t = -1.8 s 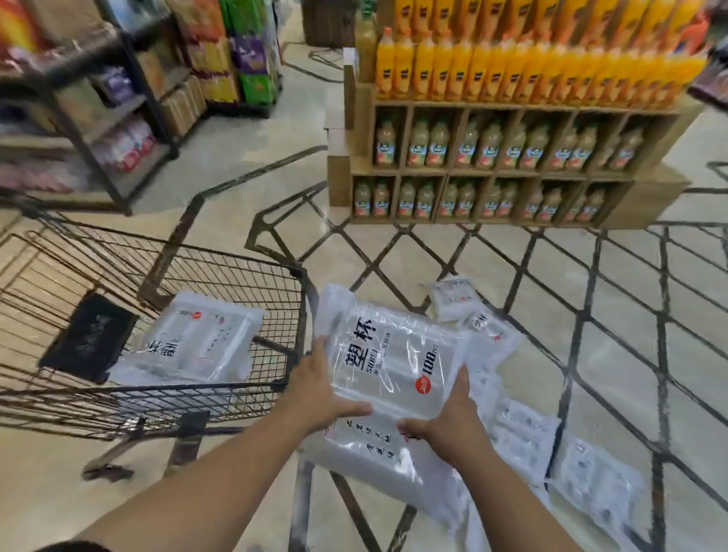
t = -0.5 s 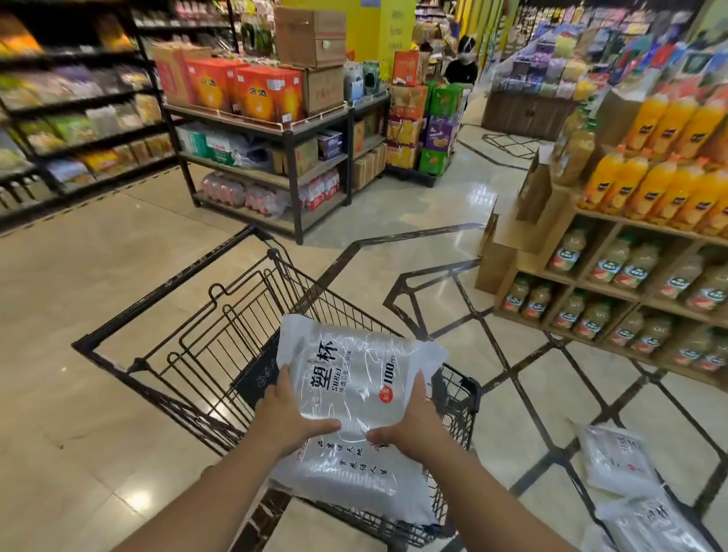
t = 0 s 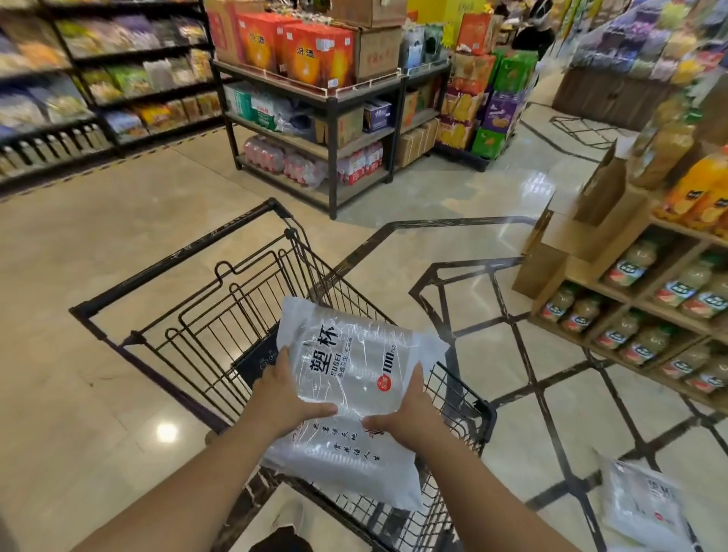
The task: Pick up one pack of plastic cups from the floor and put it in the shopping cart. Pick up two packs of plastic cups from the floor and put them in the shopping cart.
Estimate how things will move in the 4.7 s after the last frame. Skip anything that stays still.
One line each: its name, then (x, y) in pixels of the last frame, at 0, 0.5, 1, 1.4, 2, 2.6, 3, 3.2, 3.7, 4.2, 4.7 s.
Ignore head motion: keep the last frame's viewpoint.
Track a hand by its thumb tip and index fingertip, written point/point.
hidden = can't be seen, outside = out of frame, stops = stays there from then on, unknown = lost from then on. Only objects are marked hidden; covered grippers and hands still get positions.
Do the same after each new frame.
black wire shopping cart: (290, 381) (290, 381) (290, 381) (290, 381) (290, 381) (319, 378) (341, 389) (349, 402) (388, 437) (477, 458) (516, 475)
clear pack of plastic cups: (350, 398) (348, 392) (323, 404) (319, 412) stops
left hand: (344, 413)/(293, 339) (326, 379)/(290, 332) (295, 377)/(264, 344) (283, 382)/(262, 348) (250, 412)/(259, 363) (259, 437)/(261, 401) (271, 461)/(254, 443) (280, 485)/(264, 460) (346, 537)/(321, 510) outside/(425, 545) outside
right hand: (364, 424)/(423, 360) (335, 393)/(391, 350) (304, 390)/(359, 358) (307, 404)/(361, 375) (311, 473)/(362, 433) (325, 500)/(343, 500) (348, 523)/(356, 530) outside outside outside outside

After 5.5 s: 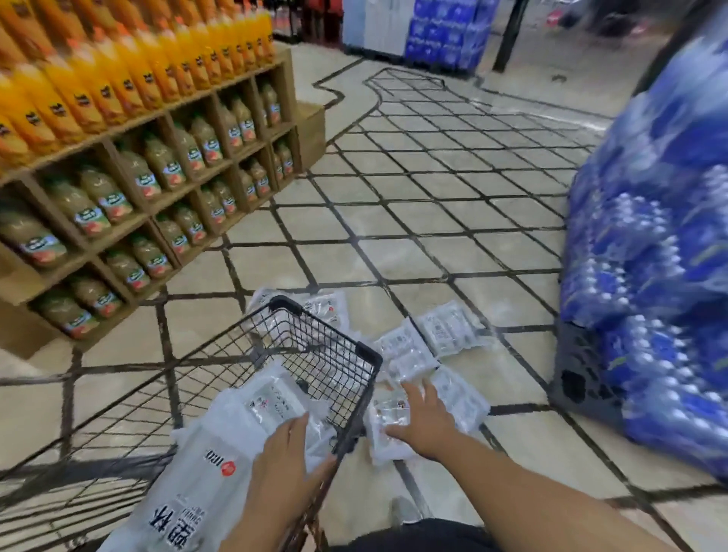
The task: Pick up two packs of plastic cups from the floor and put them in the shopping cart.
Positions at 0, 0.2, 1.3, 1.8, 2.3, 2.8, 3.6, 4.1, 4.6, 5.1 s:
black wire shopping cart: (222, 427) (255, 400) (175, 533) stops
clear pack of plastic cups: (461, 398) (461, 398) (461, 398) (461, 398) (461, 398) (461, 398) (449, 404) (456, 388) (489, 313) (492, 316)
left hand: (342, 455)/(312, 409) (390, 444)/(366, 390) (602, 406)/(552, 354) (562, 329)/(532, 294) (544, 310)/(509, 288) (558, 354)/(513, 348) (468, 432)/(438, 430) (482, 414)/(443, 407) (532, 346)/(475, 333) (554, 359)/(495, 361)
right hand: (388, 431)/(407, 383) (432, 444)/(462, 399) (623, 431)/(636, 396) (593, 350)/(614, 325) (574, 327)/(570, 298) (582, 346)/(555, 320) (484, 418)/(467, 392) (487, 410)/(468, 381) (532, 348)/(505, 309) (554, 354)/(516, 293)

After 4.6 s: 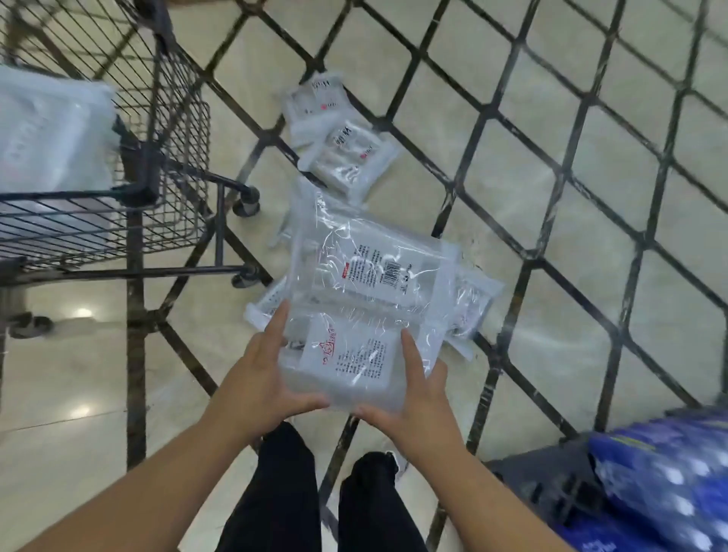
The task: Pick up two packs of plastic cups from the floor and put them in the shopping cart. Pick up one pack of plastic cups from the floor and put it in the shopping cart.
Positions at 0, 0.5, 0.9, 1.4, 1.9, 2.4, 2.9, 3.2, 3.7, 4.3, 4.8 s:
clear pack of plastic cups: (364, 302) (23, 204) outside outside outside outside outside outside outside outside outside
left hand: (330, 410)/(277, 293) outside unknown
right hand: (350, 414)/(400, 327) outside outside outside outside outside outside outside outside outside outside

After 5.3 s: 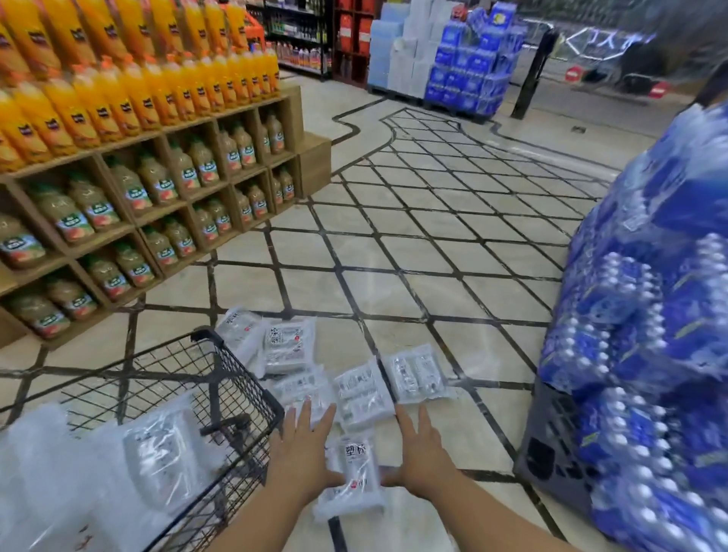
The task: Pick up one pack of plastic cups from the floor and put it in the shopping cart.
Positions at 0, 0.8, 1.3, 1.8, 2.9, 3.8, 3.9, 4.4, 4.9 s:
clear pack of plastic cups: (353, 476) (353, 476) (353, 476) (353, 476) (358, 416) (311, 289) (284, 318) outside outside
left hand: (346, 474)/(330, 398) (359, 417)/(353, 357) (368, 403)/(346, 357) (369, 428)/(338, 409) (357, 434)/(317, 421) (305, 324)/(221, 306) (278, 359)/(175, 349) outside outside
right hand: (378, 474)/(400, 400) (388, 425)/(405, 368) (403, 387)/(399, 344) (397, 416)/(389, 387) (378, 428)/(383, 387) (334, 310)/(326, 239) (309, 341)/(296, 262) outside/(77, 432) outside

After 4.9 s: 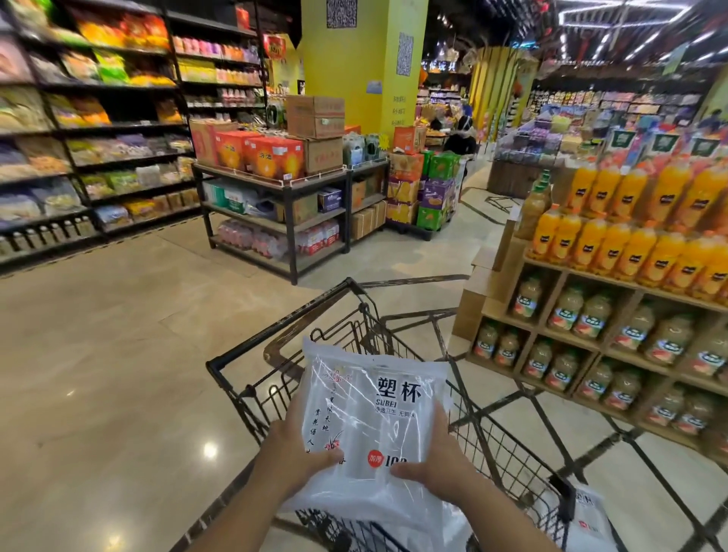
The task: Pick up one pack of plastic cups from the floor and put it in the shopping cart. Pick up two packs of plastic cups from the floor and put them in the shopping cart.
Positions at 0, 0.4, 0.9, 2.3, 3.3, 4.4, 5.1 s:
clear pack of plastic cups: (370, 438) (383, 403) (385, 393) (399, 388) stops
left hand: (347, 451)/(305, 380) (368, 408)/(329, 357) (362, 377)/(349, 335) outside outside outside outside
right hand: (384, 472)/(434, 392) (400, 420)/(440, 358) (383, 386)/(434, 377) outside unknown

